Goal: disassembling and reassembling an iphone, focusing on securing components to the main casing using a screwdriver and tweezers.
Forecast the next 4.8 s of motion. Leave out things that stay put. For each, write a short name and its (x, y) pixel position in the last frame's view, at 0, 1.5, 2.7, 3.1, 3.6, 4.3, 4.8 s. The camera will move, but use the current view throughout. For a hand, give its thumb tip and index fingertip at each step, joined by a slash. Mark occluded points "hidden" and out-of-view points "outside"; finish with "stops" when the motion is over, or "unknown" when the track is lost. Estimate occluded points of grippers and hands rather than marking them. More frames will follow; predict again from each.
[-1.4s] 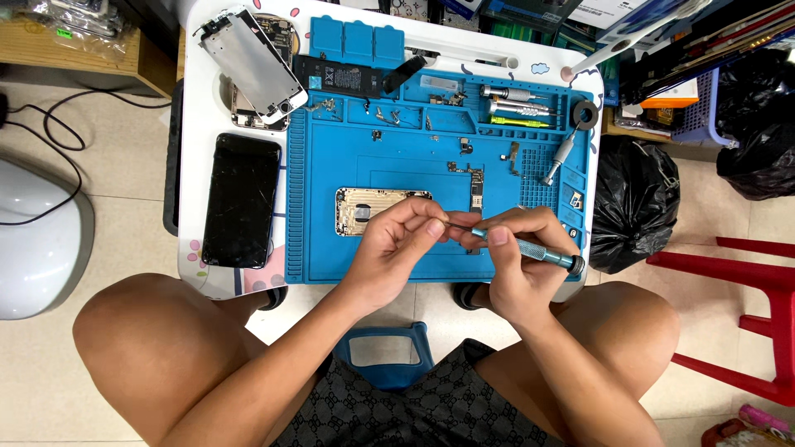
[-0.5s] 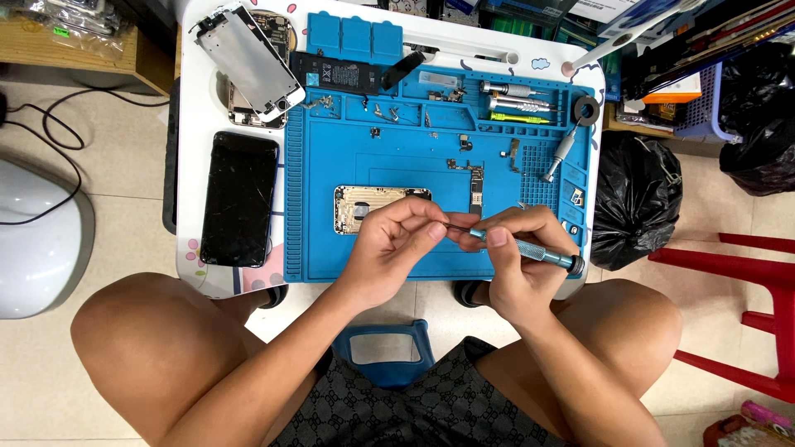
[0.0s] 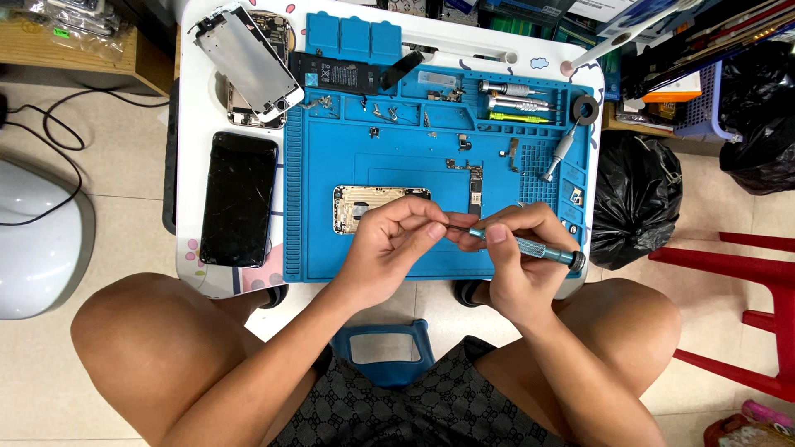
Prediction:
blue precision screwdriver: (527, 247) (476, 201) (462, 203) (461, 203) (454, 201) stops
left hand: (450, 227)/(456, 217) (411, 233)/(415, 214) (411, 233)/(415, 217) (411, 234)/(414, 217) (412, 234)/(415, 213) (410, 233)/(416, 210) (412, 236)/(417, 202)
right hand: (489, 223)/(487, 237) (451, 186)/(451, 203) (442, 191)/(444, 203) (440, 190)/(442, 203) (428, 196)/(438, 192) (439, 195)/(436, 190) (442, 202)/(448, 205)

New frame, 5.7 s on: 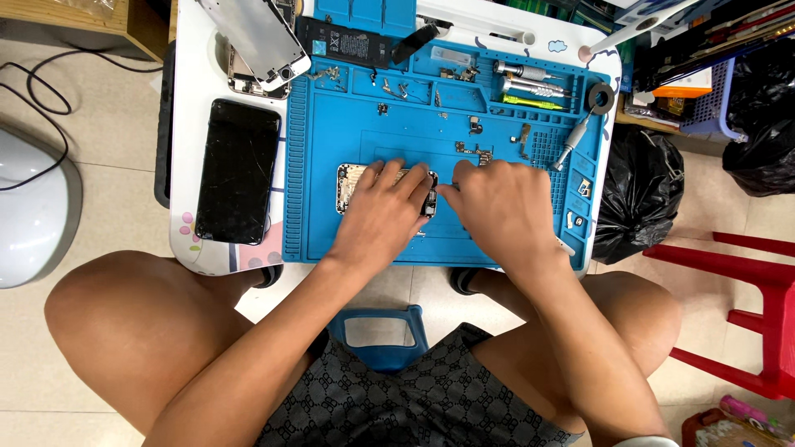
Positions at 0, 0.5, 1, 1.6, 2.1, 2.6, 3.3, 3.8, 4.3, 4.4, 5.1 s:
blue precision screwdriver: hidden hidden hidden hidden hidden hidden hidden (527, 202) (513, 223) (513, 223) (508, 218)
left hand: (420, 219)/(427, 183) (421, 220)/(426, 183) (415, 219)/(426, 185) (414, 220)/(425, 187) (414, 221)/(426, 188) (415, 219)/(427, 188) (415, 219)/(425, 189) (413, 228)/(419, 214) (405, 251)/(400, 257) (405, 247)/(401, 255) (405, 237)/(405, 248)
right hand: (453, 187)/(466, 183) (450, 187)/(472, 185) (450, 186)/(469, 185) (455, 178)/(479, 183) (448, 187)/(471, 186) (452, 183)/(459, 182) (445, 190)/(451, 195) (510, 195)/(521, 185) (497, 215)/(503, 208) (495, 217)/(500, 210) (491, 212)/(495, 200)

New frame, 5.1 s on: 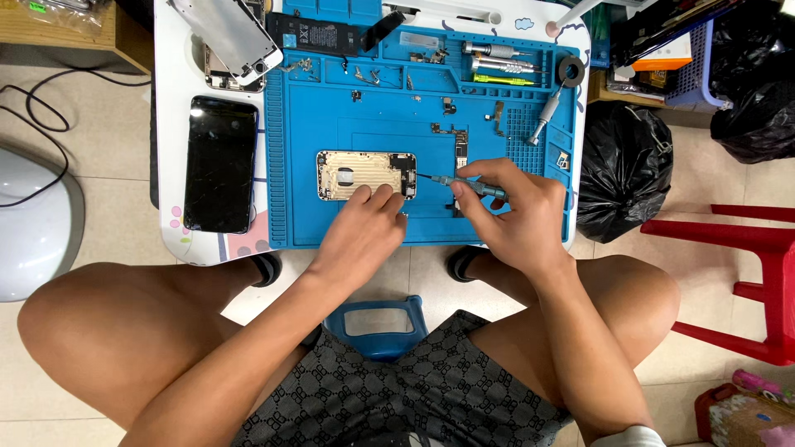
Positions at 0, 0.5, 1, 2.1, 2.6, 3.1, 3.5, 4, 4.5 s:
blue precision screwdriver: (476, 187) (478, 176) (528, 159) (495, 203) (491, 205) (500, 188) (487, 159) (457, 167) (449, 169)
left hand: (386, 219)/(386, 229) (387, 224)/(389, 227) (397, 184)/(407, 184) (408, 184)/(416, 188) (408, 185)/(414, 185) (404, 180)/(414, 158) (408, 193)/(412, 174) (403, 197)/(406, 180) (403, 198)/(405, 179)
right hand: (459, 183)/(462, 170) (463, 170)/(468, 158) (492, 155)/(515, 147) (462, 196)/(463, 196) (461, 197)/(462, 195) (476, 178)/(470, 180) (464, 149)/(461, 157) (433, 161)/(438, 170) (428, 162)/(430, 169)

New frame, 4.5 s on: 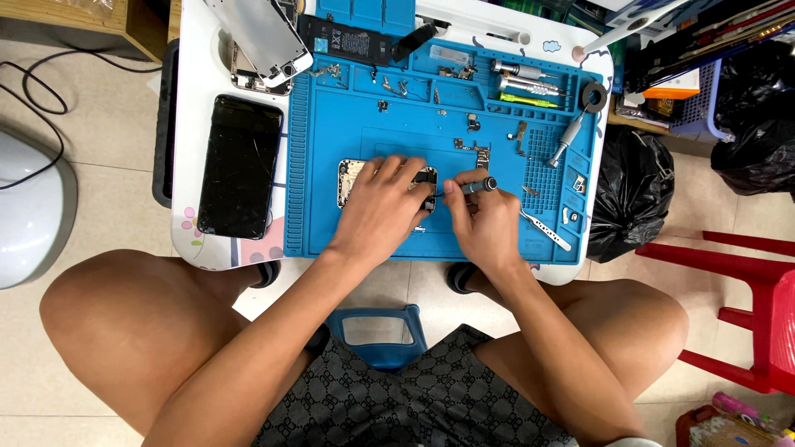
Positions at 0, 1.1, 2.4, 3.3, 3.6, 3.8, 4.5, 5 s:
blue precision screwdriver: (472, 187) (465, 191) (457, 194) (457, 195) (453, 197) stops
left hand: (420, 212)/(424, 193) (418, 214)/(423, 192) (421, 214)/(425, 193) (407, 210)/(411, 178) (405, 196)/(408, 183) (406, 190)/(407, 187) stops
right hand: (451, 179)/(452, 186) (439, 184)/(446, 185) (452, 190)/(456, 190) (455, 199)/(458, 191) (455, 197)/(459, 192) (455, 200)/(457, 196) (452, 206)/(450, 188) (453, 199)/(457, 193)

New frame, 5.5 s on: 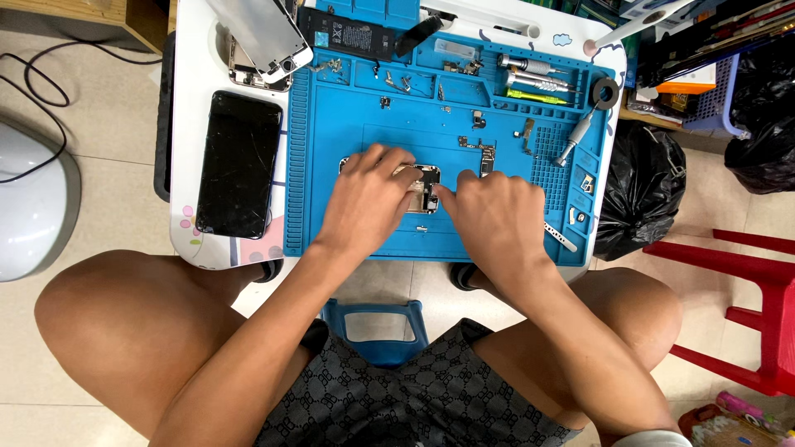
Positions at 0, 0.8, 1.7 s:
blue precision screwdriver: (450, 194) (447, 194) (485, 193)
left hand: (406, 193)/(414, 180) (414, 207)/(419, 179) (415, 203)/(427, 191)
right hand: (444, 188)/(475, 198) (449, 195)/(463, 192) (471, 184)/(476, 182)

